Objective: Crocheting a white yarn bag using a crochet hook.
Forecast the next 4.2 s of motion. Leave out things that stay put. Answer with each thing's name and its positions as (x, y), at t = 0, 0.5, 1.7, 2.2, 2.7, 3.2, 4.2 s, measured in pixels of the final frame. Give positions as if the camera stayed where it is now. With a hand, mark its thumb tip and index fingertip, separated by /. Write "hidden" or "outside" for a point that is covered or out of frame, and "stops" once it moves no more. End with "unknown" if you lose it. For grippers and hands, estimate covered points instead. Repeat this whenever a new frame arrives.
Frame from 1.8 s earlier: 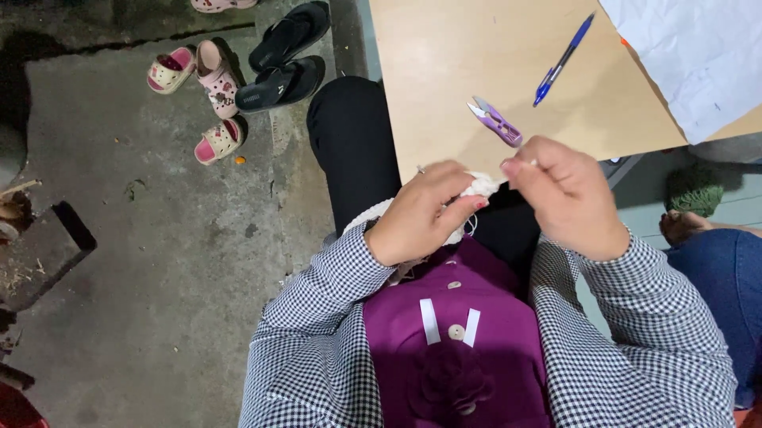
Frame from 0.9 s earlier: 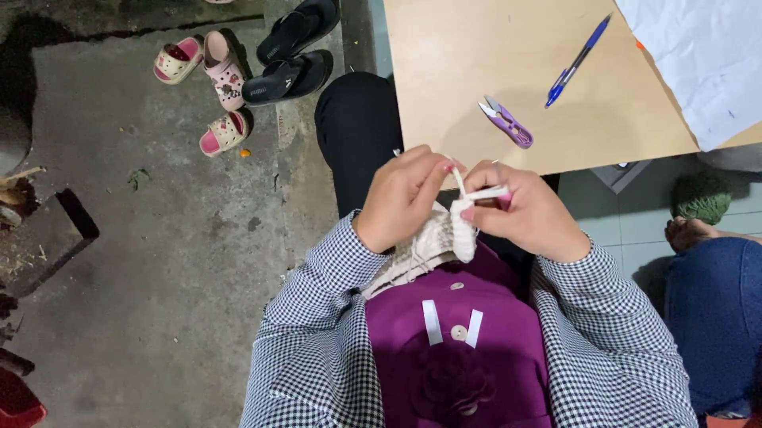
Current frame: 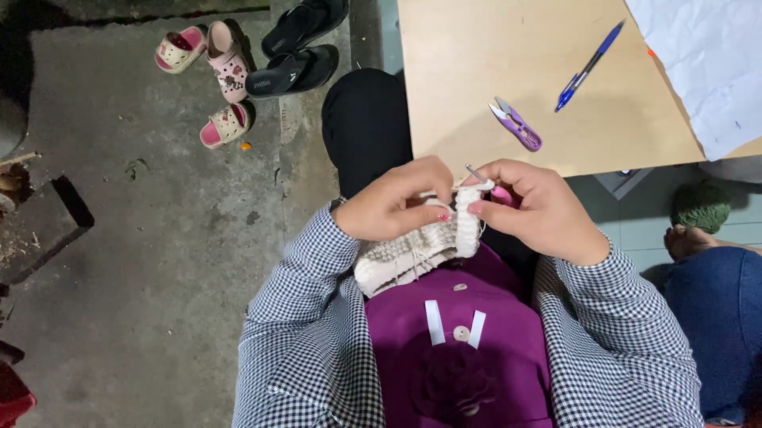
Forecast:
white crocheted yarn bag: (423, 247) (426, 250) (461, 235) (460, 232) (462, 221) (458, 216) (447, 206)
pink-handled crochet hook: (498, 193) (495, 193) (544, 205) (531, 211) (489, 213) (479, 213) (480, 212)
left hand: (448, 213)/(451, 206) (466, 205)/(466, 174) (480, 219)/(484, 201) (475, 211)/(474, 197) (470, 194)/(468, 179) (466, 196)/(464, 180) (466, 206)/(461, 187)
right hand: (476, 209)/(468, 189) (478, 208)/(472, 187) (554, 214)/(504, 196) (517, 212)/(494, 179) (492, 213)/(483, 183) (477, 215)/(475, 180) (471, 214)/(481, 192)

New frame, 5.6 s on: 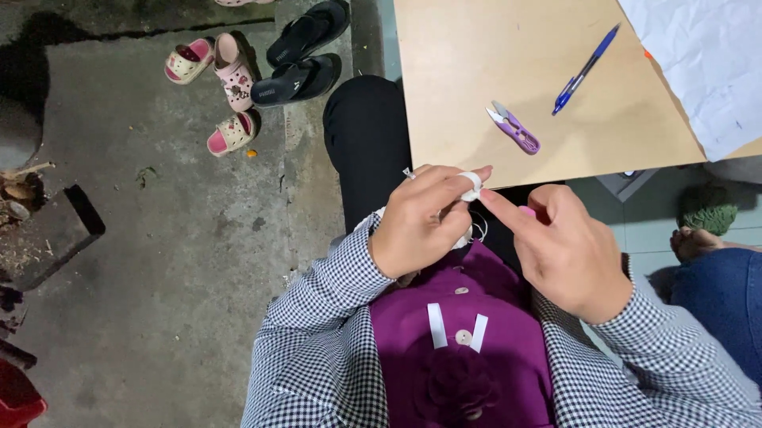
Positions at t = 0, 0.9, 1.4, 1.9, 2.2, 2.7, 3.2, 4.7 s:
white crocheted yarn bag: (462, 232) (443, 246) (446, 246) (435, 251) (435, 245) (487, 200) (477, 193) (442, 246)
pink-handled crochet hook: (526, 212) (525, 217) (529, 207) (519, 199) (520, 196) (525, 195) (516, 190) (510, 202)
left hand: (465, 196)/(480, 185) (473, 213)/(490, 188) (480, 227)/(507, 210) (484, 223)/(508, 220) (481, 216)/(500, 202) (488, 211)/(508, 168) (494, 200)/(487, 141) (482, 223)/(503, 204)
right hand: (527, 209)/(483, 188) (539, 229)/(501, 198) (540, 223)/(510, 190) (537, 212)/(501, 186) (535, 206)/(500, 187) (536, 208)/(511, 184) (516, 197)/(535, 181) (542, 218)/(509, 196)

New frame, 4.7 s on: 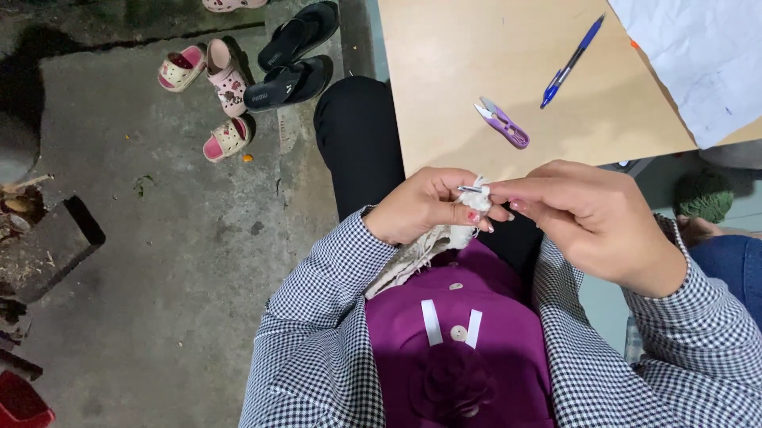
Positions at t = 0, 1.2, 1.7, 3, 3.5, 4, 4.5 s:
white crocheted yarn bag: (435, 241) (397, 218) (310, 180) (316, 185) (405, 236) (393, 238) (398, 236)
pink-handled crochet hook: (500, 195) (453, 211) (418, 207) (471, 218) (469, 160) (476, 118) (486, 124)
left hand: (474, 218)/(495, 197) (426, 230)/(417, 160) (385, 221)/(362, 186) (434, 250)/(430, 227) (452, 210)/(438, 95) (443, 155)/(422, 69) (449, 159)/(459, 100)
right hand: (532, 209)/(498, 188) (465, 215)/(446, 203) (425, 215)/(406, 195) (464, 239)/(451, 212) (466, 175)/(454, 148) (483, 134)/(478, 98) (493, 134)/(484, 105)

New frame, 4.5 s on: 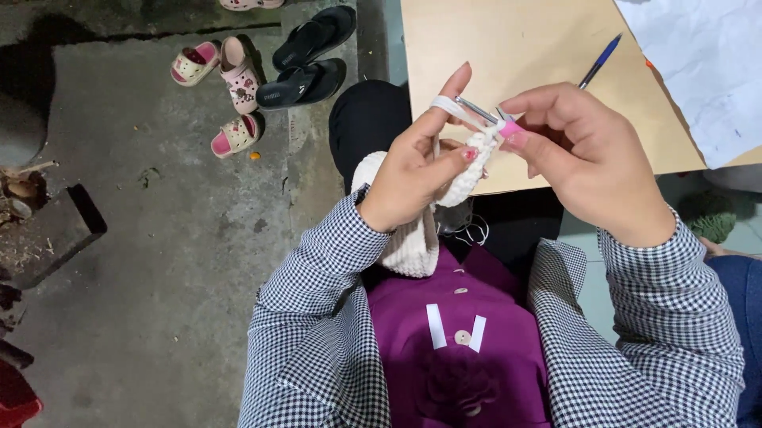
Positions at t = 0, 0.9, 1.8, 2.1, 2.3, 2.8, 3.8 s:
white crocheted yarn bag: (411, 235) (405, 231) (382, 184) (381, 184) (381, 185) (373, 186) (371, 182)
pink-handled crochet hook: (507, 130) (520, 160) (565, 202) (537, 203) (516, 208) (510, 206) (558, 211)
left hand: (466, 163)/(480, 105) (465, 185)/(498, 128) (494, 203)/(504, 161) (492, 210)/(479, 129) (489, 209)/(472, 133) (493, 217)/(479, 189) (476, 204)/(501, 179)
right hand: (513, 139)/(506, 111) (528, 172)/(507, 148) (568, 209)/(519, 175) (543, 223)/(515, 187) (520, 217)/(505, 189) (514, 204)/(510, 185) (560, 214)/(522, 177)

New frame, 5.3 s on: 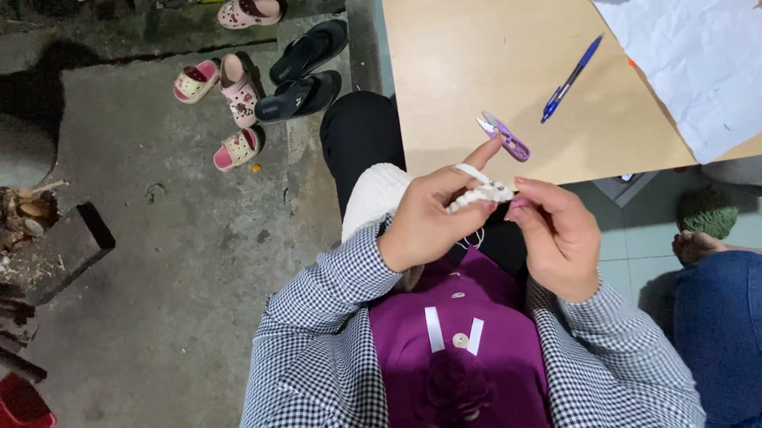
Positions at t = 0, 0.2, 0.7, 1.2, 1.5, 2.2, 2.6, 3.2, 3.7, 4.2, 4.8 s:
white crocheted yarn bag: (376, 196) (375, 196) (382, 201) (382, 198) (382, 198) (404, 247) (408, 254) (347, 211) (348, 212) (410, 259) (413, 260)
pink-handled crochet hook: (518, 203) (519, 202) (535, 218) (536, 223) (544, 206) (470, 177) (505, 190) (468, 198) (476, 198) (481, 200) (481, 209)
left hand: (486, 215)/(495, 198) (477, 220)/(486, 203) (467, 224)/(484, 212) (463, 224)/(497, 193) (484, 216)/(506, 195) (434, 206)/(437, 164) (437, 203)/(436, 158) (445, 187)/(415, 142) (453, 212)/(460, 165) (453, 195)/(447, 196) (456, 200)/(440, 201)
right hand: (517, 213)/(524, 183) (533, 219)/(523, 203) (547, 224)/(525, 209) (550, 226)/(528, 215) (552, 220)/(543, 191) (490, 193)/(461, 174) (510, 188)/(465, 174) (471, 202)/(449, 176) (472, 196)/(470, 179) (484, 199)/(468, 172) (477, 218)/(469, 181)

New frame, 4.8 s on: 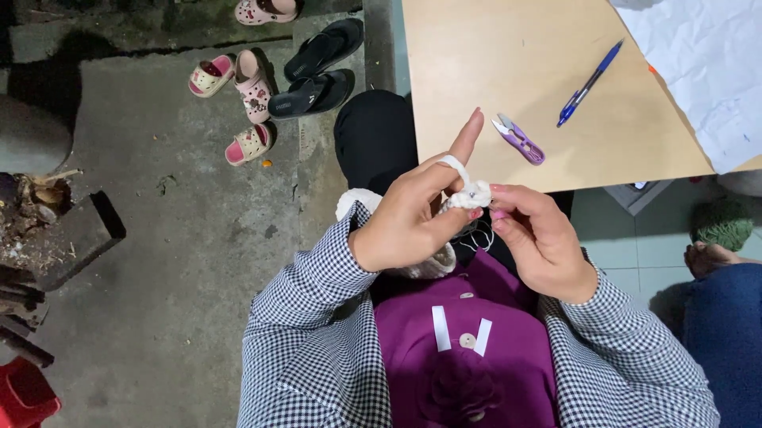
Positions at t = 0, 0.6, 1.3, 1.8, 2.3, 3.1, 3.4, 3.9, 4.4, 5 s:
pink-handled crochet hook: (497, 212) (507, 204) (538, 198) (542, 202) (546, 201) (542, 207) (542, 212) (543, 221) (533, 215) (521, 201)
left hand: (472, 201)/(457, 201) (468, 209)/(495, 136) (479, 190)/(495, 161) (478, 190)/(499, 144) (481, 190)/(498, 168) (477, 200)/(490, 188) (481, 202)/(489, 196) (481, 211)/(501, 198) (487, 216)/(507, 201) (486, 207)/(485, 199)
right hand: (492, 221)/(487, 182) (502, 207)/(508, 195) (543, 213)/(521, 187) (545, 219)/(524, 191) (539, 193)/(537, 191) (554, 218)/(535, 192) (563, 224)/(539, 195) (556, 238)/(539, 209) (538, 230)/(523, 189) (524, 206)/(522, 189)

